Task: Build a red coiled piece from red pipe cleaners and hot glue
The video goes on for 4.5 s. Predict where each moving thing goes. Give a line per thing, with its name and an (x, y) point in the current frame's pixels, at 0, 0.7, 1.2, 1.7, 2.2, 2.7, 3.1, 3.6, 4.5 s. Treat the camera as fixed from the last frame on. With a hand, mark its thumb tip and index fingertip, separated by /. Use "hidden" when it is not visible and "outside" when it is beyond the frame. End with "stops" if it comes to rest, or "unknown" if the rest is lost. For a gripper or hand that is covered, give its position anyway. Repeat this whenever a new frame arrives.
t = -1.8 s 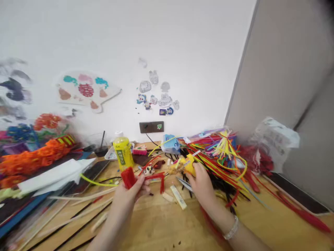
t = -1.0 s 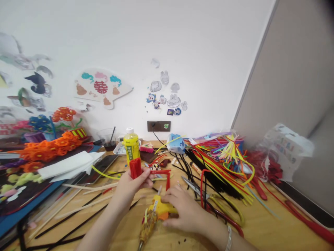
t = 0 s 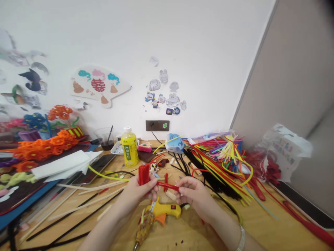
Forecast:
red pipe cleaner coiled bundle: (144, 175) (159, 188) (163, 186) (165, 187) (165, 188) (169, 196) (170, 202) (170, 206) (169, 195)
folded red pipe cleaner strip: (168, 185) (170, 179) (170, 182) (171, 187) hidden hidden hidden hidden hidden
left hand: (162, 179)/(157, 184) (162, 178)/(166, 179) (164, 182)/(164, 176) (167, 183)/(166, 177) (165, 182)/(166, 176) (170, 188)/(172, 181) (172, 193)/(175, 183) (173, 196)/(176, 184) (181, 205)/(178, 186)
right hand: (178, 189)/(177, 188) (182, 193)/(176, 194) (184, 197)/(176, 196) (182, 199)/(173, 191) (179, 201)/(170, 197) (178, 209)/(173, 181) (177, 216)/(171, 183) (176, 223)/(170, 186) (173, 213)/(174, 182)

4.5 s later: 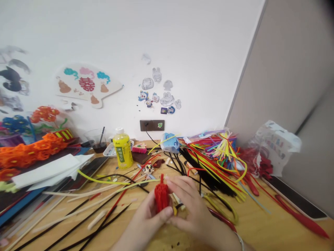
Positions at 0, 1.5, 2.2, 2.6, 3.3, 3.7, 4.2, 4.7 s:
yellow hot glue gun: (174, 210) (174, 210) (174, 210) (174, 210) (149, 211) (168, 171) (176, 165) (177, 164)
red pipe cleaner coiled bundle: (162, 198) (137, 177) (136, 180) (135, 184) (126, 179) (123, 177) (131, 183) (129, 182)
folded red pipe cleaner strip: (162, 178) (144, 184) (152, 183) (151, 184) (146, 172) (145, 169) (149, 175) (150, 173)
left hand: (175, 208)/(173, 188) (140, 177)/(142, 173) (146, 175)/(146, 178) (149, 179)/(142, 185) (138, 171)/(138, 172) (137, 170)/(136, 169) (146, 177)/(144, 176) (144, 176)/(142, 176)
right hand: (167, 216)/(167, 184) (146, 180)/(147, 183) (152, 181)/(152, 184) (156, 178)/(154, 178) (159, 216)/(158, 206) (171, 182)/(173, 173) (177, 174)/(180, 169) (179, 173)/(181, 168)

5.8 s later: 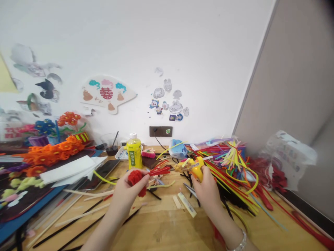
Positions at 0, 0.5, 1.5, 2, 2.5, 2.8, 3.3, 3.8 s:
yellow hot glue gun: (191, 166) (162, 210) (169, 210) stops
red pipe cleaner coiled bundle: (137, 181) (140, 185) (147, 189) (148, 191) (152, 194) (154, 200) (154, 199) (155, 197)
folded red pipe cleaner strip: (160, 172) (164, 178) (171, 183) (171, 184) (174, 180) (171, 186) (171, 190) (169, 190)
left hand: (151, 174)/(147, 175) (154, 177)/(151, 178) (160, 183)/(157, 184) (162, 185)/(159, 186) (158, 175)/(161, 181) (156, 176)/(168, 197) (153, 177)/(163, 191) (158, 179)/(163, 183)
right hand: (195, 175)/(197, 171) (169, 225)/(168, 209) (180, 186)/(179, 184) (181, 185)/(181, 182) (184, 181)/(185, 182) (185, 197)/(179, 196) (184, 208)/(175, 201) (183, 211)/(173, 206)

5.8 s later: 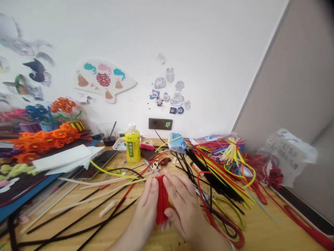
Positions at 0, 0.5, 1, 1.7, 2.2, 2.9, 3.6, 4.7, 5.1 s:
red pipe cleaner coiled bundle: (161, 199) (162, 200) (161, 197) (159, 195) (158, 195) (164, 185) (173, 189) (176, 185) (178, 192)
right hand: (166, 213)/(163, 179) (164, 216)/(162, 180) (168, 212)/(164, 183) (166, 212)/(163, 188) (165, 214)/(159, 196) (169, 198)/(169, 181) (179, 197)/(176, 186) (184, 182)/(180, 179) (191, 182)/(188, 193)

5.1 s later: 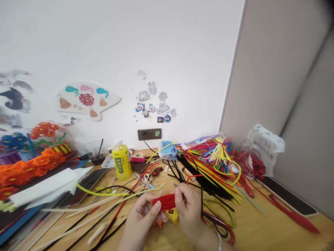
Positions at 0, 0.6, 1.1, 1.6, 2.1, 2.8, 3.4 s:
red pipe cleaner coiled bundle: (165, 202) (165, 204) (160, 217) (165, 215) (163, 218) (165, 218) (167, 220)
left hand: (162, 203)/(160, 202) (168, 209)/(167, 211) (158, 220)/(161, 224) (158, 218)/(160, 221) (163, 220)/(165, 226) (172, 219)/(174, 225) (176, 224)/(172, 235)
right hand: (177, 190)/(175, 201) (175, 187)/(178, 201) (170, 202)/(168, 212) (166, 203)/(170, 211) (167, 197)/(175, 212) (172, 196)/(179, 213) (173, 196)/(181, 213)

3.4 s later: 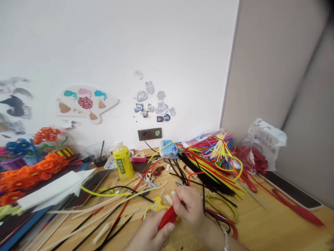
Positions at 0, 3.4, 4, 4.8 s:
red pipe cleaner coiled bundle: (168, 218) (174, 213) (169, 215) (168, 214)
right hand: (174, 194)/(182, 211) (174, 188)/(176, 200) (170, 192)/(176, 204) (167, 193)/(172, 206)

